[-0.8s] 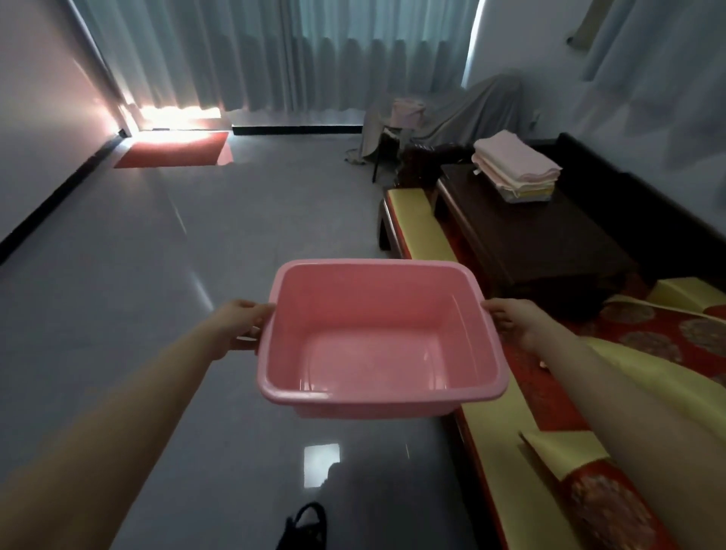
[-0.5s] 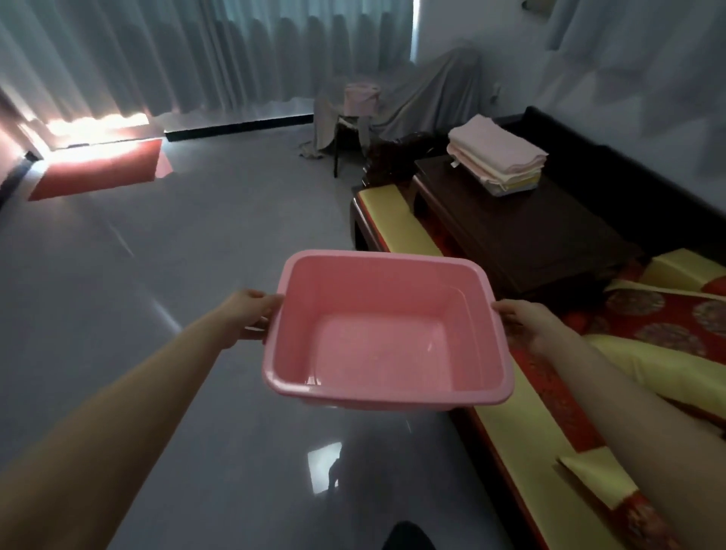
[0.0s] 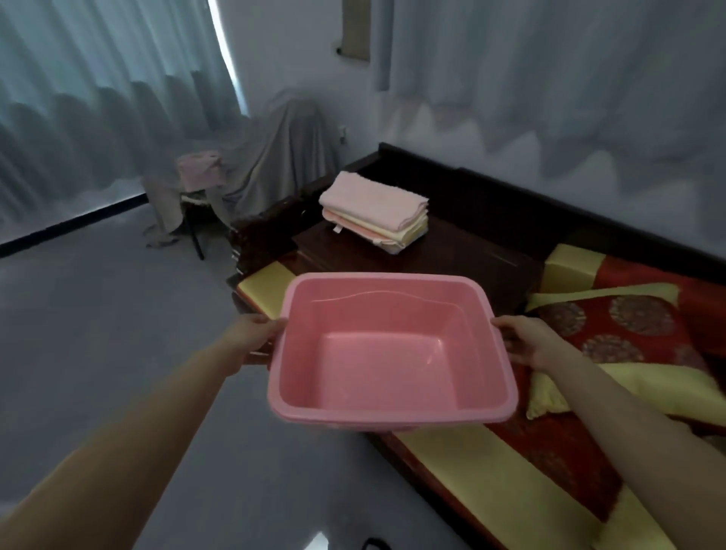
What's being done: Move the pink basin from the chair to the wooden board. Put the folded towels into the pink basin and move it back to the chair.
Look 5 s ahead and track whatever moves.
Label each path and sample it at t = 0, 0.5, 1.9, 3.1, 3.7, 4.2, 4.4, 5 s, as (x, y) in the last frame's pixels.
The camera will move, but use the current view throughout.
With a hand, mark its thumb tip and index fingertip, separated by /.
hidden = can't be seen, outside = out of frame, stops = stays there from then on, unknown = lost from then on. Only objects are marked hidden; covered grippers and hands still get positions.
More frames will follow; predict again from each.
pink plastic basin: (391, 352) (427, 273) (431, 263) stops
stack of folded towels: (375, 210) (375, 210) (370, 213) (367, 190) (422, 178) (438, 248) (436, 262) (428, 268)
left hand: (289, 318)/(284, 332) (364, 224)/(355, 230) (341, 185)/(337, 193) (342, 165)/(347, 174) (384, 141)/(391, 162) (399, 207)/(399, 220) (406, 229)/(409, 237) (408, 248)/(423, 228)
right hand: (490, 325)/(489, 327) (513, 284)/(516, 285) (403, 215)/(410, 221) (390, 180)/(396, 190) (464, 156)/(463, 163) (484, 236)/(482, 251) (468, 249)/(471, 255) (461, 272)/(468, 248)

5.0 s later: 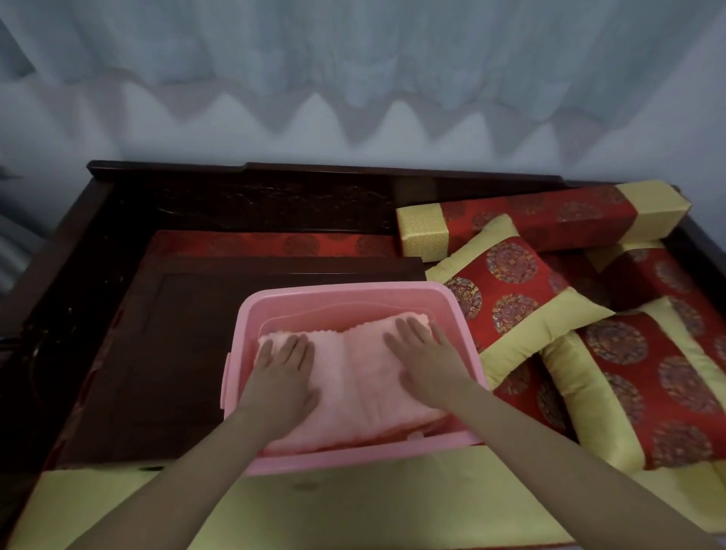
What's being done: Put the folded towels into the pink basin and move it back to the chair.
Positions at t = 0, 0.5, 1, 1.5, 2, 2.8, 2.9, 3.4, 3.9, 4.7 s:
pink plastic basin: (355, 376) (355, 376) (359, 373) (512, 415) outside outside outside outside outside outside
stack of folded towels: (354, 383) (353, 384) (349, 385) (492, 423) outside outside outside outside outside outside
left hand: (318, 386)/(313, 335) (318, 400)/(305, 342) (241, 356)/(238, 372) (393, 336)/(393, 351) outside/(716, 429) outside outside outside outside outside
right hand: (404, 367)/(387, 326) (407, 372)/(405, 337) (463, 337)/(459, 343) (667, 444)/(659, 442) outside outside outside outside outside outside

